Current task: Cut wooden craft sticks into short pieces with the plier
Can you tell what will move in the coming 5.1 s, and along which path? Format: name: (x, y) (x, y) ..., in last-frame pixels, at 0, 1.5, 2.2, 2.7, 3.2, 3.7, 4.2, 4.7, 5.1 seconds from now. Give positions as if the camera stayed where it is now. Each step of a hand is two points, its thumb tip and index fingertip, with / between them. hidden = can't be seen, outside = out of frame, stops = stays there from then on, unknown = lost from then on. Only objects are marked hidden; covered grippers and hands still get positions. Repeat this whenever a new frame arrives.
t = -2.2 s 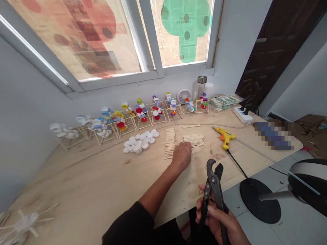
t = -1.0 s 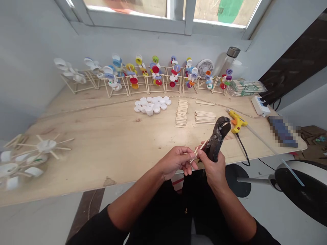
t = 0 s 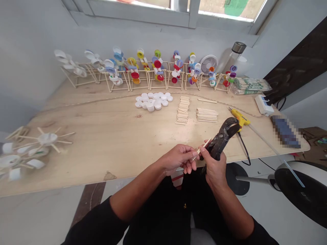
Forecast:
black cutting pliers: (222, 139) (225, 138) (214, 152) (203, 156) (200, 156) (199, 156) stops
long wooden craft stick: (202, 148) (204, 147) (194, 134) (200, 140) (199, 141) (200, 141) (200, 142) (203, 143) (205, 144)
left hand: (201, 153)/(199, 160) (202, 152)/(200, 159) (188, 142)/(187, 148) (190, 146)/(187, 154) (190, 145)/(185, 154) (191, 146)/(186, 154) (190, 146)/(186, 154) (194, 148)/(190, 153) (198, 149)/(189, 154)
right hand: (202, 147)/(206, 142) (204, 146)/(208, 141) (203, 164)/(202, 158) (196, 171)/(194, 162) (194, 170)/(192, 163) (194, 169)/(192, 164) (194, 169)/(193, 163) (196, 169)/(195, 165) (196, 170)/(195, 165)

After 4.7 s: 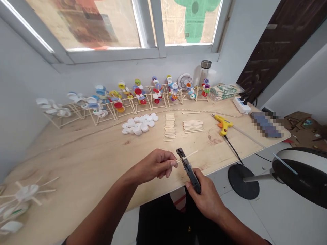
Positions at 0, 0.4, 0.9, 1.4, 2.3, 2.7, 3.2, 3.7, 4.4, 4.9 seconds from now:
left hand: (179, 164)/(177, 169) (181, 164)/(177, 171) (181, 165)/(177, 171) (181, 164)/(177, 172) (177, 158)/(176, 165) (166, 155)/(168, 153) (178, 161)/(178, 162) (177, 160)/(180, 155) (175, 162)/(178, 156) (172, 162)/(177, 156)

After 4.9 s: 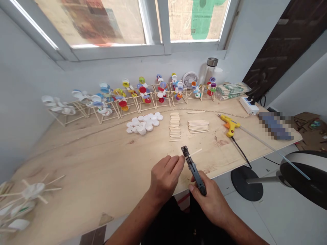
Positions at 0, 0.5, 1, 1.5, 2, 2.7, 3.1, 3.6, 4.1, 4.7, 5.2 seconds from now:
short wooden stick: hidden hidden hidden hidden (181, 162) (180, 160) (180, 159) hidden hidden (177, 156) (177, 156)
left hand: (180, 164)/(185, 158) (183, 164)/(184, 161) (181, 163)/(184, 160) (182, 166)/(186, 164) (185, 164)/(184, 170) (181, 160)/(184, 158) (183, 161)/(183, 168) (182, 159)/(185, 157) (182, 161)/(187, 156) (186, 157)/(180, 165) (188, 158)/(183, 166)
right hand: (192, 186)/(192, 185) (193, 187)/(193, 185) (192, 192)/(192, 190) (195, 189)/(194, 187) (196, 186)/(196, 184) (191, 180)/(193, 181) (194, 182)/(194, 179) (193, 177)/(195, 179) (194, 180)/(197, 183) (194, 179)/(196, 179) (194, 181)/(196, 181)

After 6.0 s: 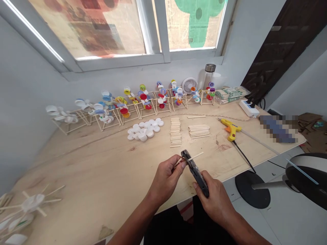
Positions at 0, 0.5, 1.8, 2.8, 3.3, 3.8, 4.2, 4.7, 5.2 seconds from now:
black cutting pliers: (195, 173) (191, 170) (189, 166) (187, 165) (187, 164) (189, 171) (193, 180) (195, 183) (195, 182)
long wooden craft stick: (193, 158) (187, 155) (183, 150) (180, 151) (181, 151) (182, 157) (186, 165) (189, 169) (188, 168)
short wooden stick: (178, 162) (174, 159) (173, 155) (172, 155) (172, 155) (171, 163) (173, 170) hidden hidden
left hand: (187, 163)/(182, 172) (182, 159)/(178, 169) (179, 153)/(179, 161) (176, 153)/(177, 160) (177, 154)/(177, 161) (178, 161)/(177, 170) (180, 170)/(183, 181) (181, 179)/(183, 188) (181, 179)/(184, 183)
right hand: (196, 185)/(198, 185) (192, 179)/(194, 182) (191, 175)/(192, 180) (188, 173)/(188, 173) (190, 174)/(189, 176) (192, 186)/(189, 183) (197, 197)/(191, 186) (200, 197)/(193, 180) (197, 197)/(191, 185)

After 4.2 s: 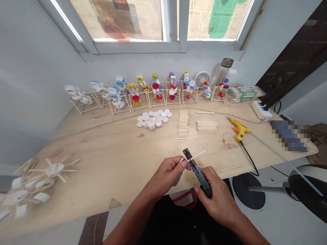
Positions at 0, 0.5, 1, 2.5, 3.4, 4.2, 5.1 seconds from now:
left hand: (188, 161)/(189, 172) (188, 170)/(189, 178) (188, 169)/(190, 173) (191, 169)/(192, 177) (186, 168)/(188, 169) (187, 161)/(188, 169) (188, 163)/(190, 170)
right hand: (200, 188)/(195, 178) (203, 189)/(199, 172) (201, 188)/(196, 176) (201, 187)/(198, 181) (198, 187)/(197, 183) (195, 180)/(194, 177) (197, 182)/(197, 180)

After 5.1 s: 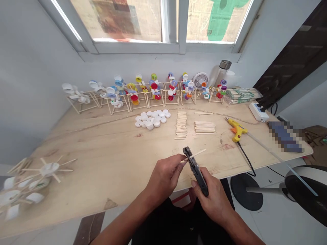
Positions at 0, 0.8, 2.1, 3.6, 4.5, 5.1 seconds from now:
black cutting pliers: (196, 171) (195, 169) (194, 169) (194, 161) (238, 168) (229, 169)
long wooden craft stick: (194, 155) (195, 153) (194, 154) (175, 149) hidden hidden
short wooden stick piece: hidden hidden hidden (211, 146) (216, 142) (186, 138)
left hand: (185, 162)/(187, 170) (185, 161)/(188, 162) (185, 162)/(188, 164) (176, 150)/(178, 154) (209, 148)/(210, 147) (179, 142)/(180, 143)
right hand: (194, 182)/(194, 180) (194, 180)/(195, 181) (193, 180)/(195, 181) (192, 176)/(190, 173) (230, 174)/(225, 171) (220, 176)/(216, 173)

